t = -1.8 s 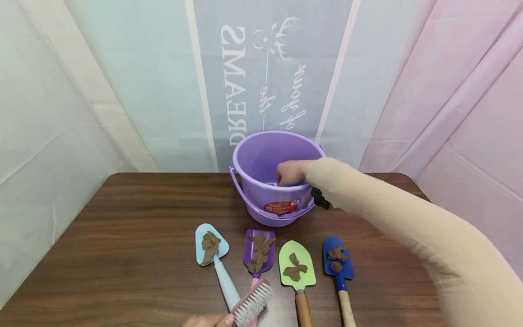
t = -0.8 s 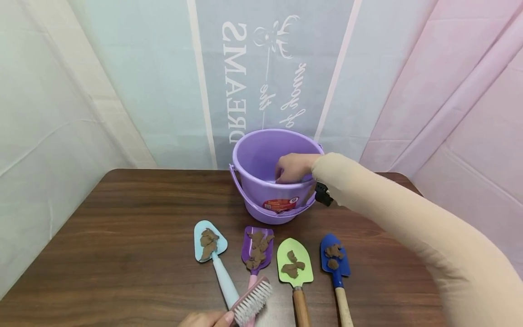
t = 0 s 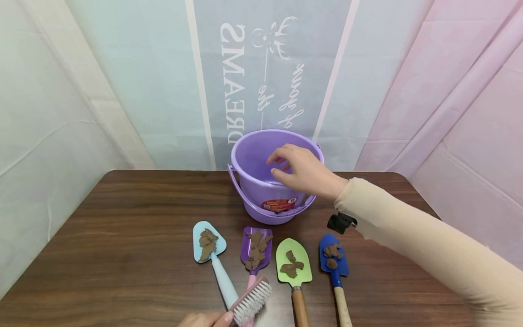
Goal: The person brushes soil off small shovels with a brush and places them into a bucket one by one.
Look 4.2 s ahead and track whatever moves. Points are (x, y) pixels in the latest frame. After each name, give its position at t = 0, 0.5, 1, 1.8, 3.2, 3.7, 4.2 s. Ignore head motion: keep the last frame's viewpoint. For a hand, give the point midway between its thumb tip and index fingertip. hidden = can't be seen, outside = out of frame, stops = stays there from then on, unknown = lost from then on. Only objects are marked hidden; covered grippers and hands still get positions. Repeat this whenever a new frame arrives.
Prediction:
right hand: (275, 169) (291, 179) (310, 209) (333, 267) (343, 300) (343, 299) (343, 293)

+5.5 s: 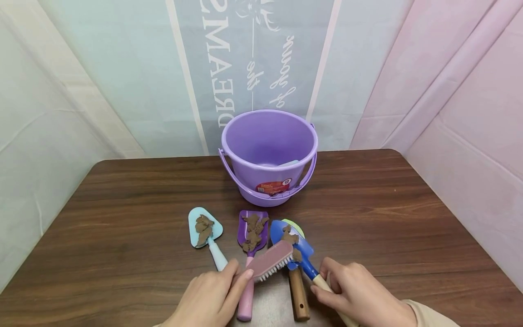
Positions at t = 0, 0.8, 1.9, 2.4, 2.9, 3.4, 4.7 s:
pink scrub brush with white bristles: (268, 262) (273, 261) (251, 240) (243, 238) (270, 259) (266, 254) (246, 234)
dark blue shovel with pale wooden handle: (302, 261) (296, 273) stops
left hand: (247, 284) (260, 278) (239, 265) (231, 264) (256, 279) (250, 278) (232, 259)
right hand: (322, 291) (317, 303) stops

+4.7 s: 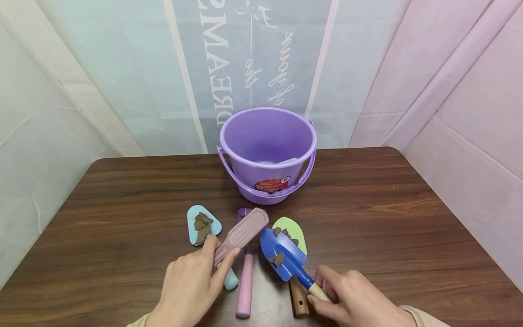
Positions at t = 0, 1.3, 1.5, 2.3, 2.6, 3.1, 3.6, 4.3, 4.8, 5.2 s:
pink scrub brush with white bristles: (244, 232) (245, 235) (242, 233) (287, 274) (278, 263) (263, 246) (245, 229) (248, 244) (269, 270) (275, 274)
left hand: (230, 256) (233, 257) (229, 255) (269, 292) (264, 277) (249, 266) (231, 255) (239, 266) (260, 290) (268, 299)

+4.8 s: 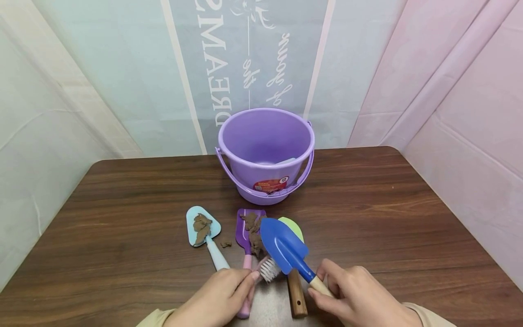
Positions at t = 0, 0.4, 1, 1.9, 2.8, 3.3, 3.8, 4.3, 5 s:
pink scrub brush with white bristles: (268, 270) (274, 274) (256, 248) (264, 265) (254, 240) (249, 231) (265, 267) (269, 272) (270, 273)
dark blue shovel with pale wooden handle: (297, 262) (297, 261) (296, 265) (297, 262) (296, 266) (295, 268) (297, 255) (317, 212) (323, 177)
left hand: (259, 290) (267, 299) (250, 275) (260, 289) (247, 269) (240, 262) (252, 293) (252, 300) (254, 305)
right hand: (318, 296) (317, 295) (319, 300) (318, 297) (319, 300) (319, 303) (321, 287) (337, 244) (341, 204)

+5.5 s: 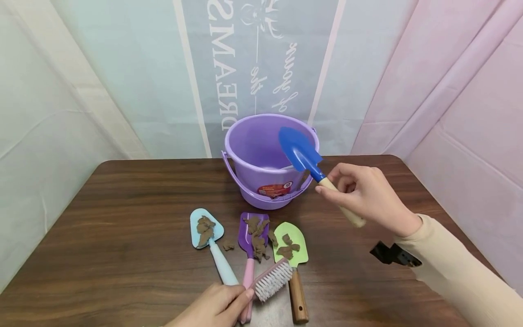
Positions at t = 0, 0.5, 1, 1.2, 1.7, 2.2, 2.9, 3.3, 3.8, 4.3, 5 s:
pink scrub brush with white bristles: (270, 282) (270, 284) (268, 285) (268, 285) (267, 287) (263, 287) (261, 290) (259, 290) (262, 289) stops
dark blue shovel with pale wooden handle: (312, 167) (297, 160) (285, 155) (281, 155) (272, 153) (269, 156) (269, 162) (268, 165) (272, 166) hidden hidden
left hand: (252, 310) (250, 313) (248, 314) (248, 314) (247, 316) (243, 315) (243, 316) (241, 316) (244, 315) stops
right hand: (329, 191) (314, 179) (303, 168) (297, 167) (291, 162) (288, 161) (287, 162) (285, 164) (283, 166) (285, 170) (283, 149)

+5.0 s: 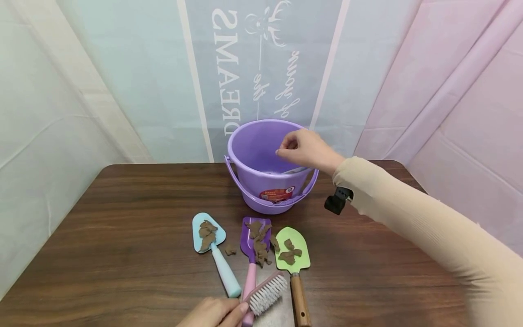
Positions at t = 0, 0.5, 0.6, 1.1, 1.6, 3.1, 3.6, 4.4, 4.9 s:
pink scrub brush with white bristles: (264, 295) (265, 296) (264, 296) (262, 294) (262, 292) (261, 289) (262, 289) (261, 286) (261, 276)
left hand: (245, 321) (246, 321) (246, 322) (243, 321) (243, 320) (241, 318) (243, 318) (242, 316) (242, 303)
right hand: (284, 154) (293, 152) (295, 153) (310, 182) (314, 227) (304, 298) (304, 297) (310, 298) (314, 293)

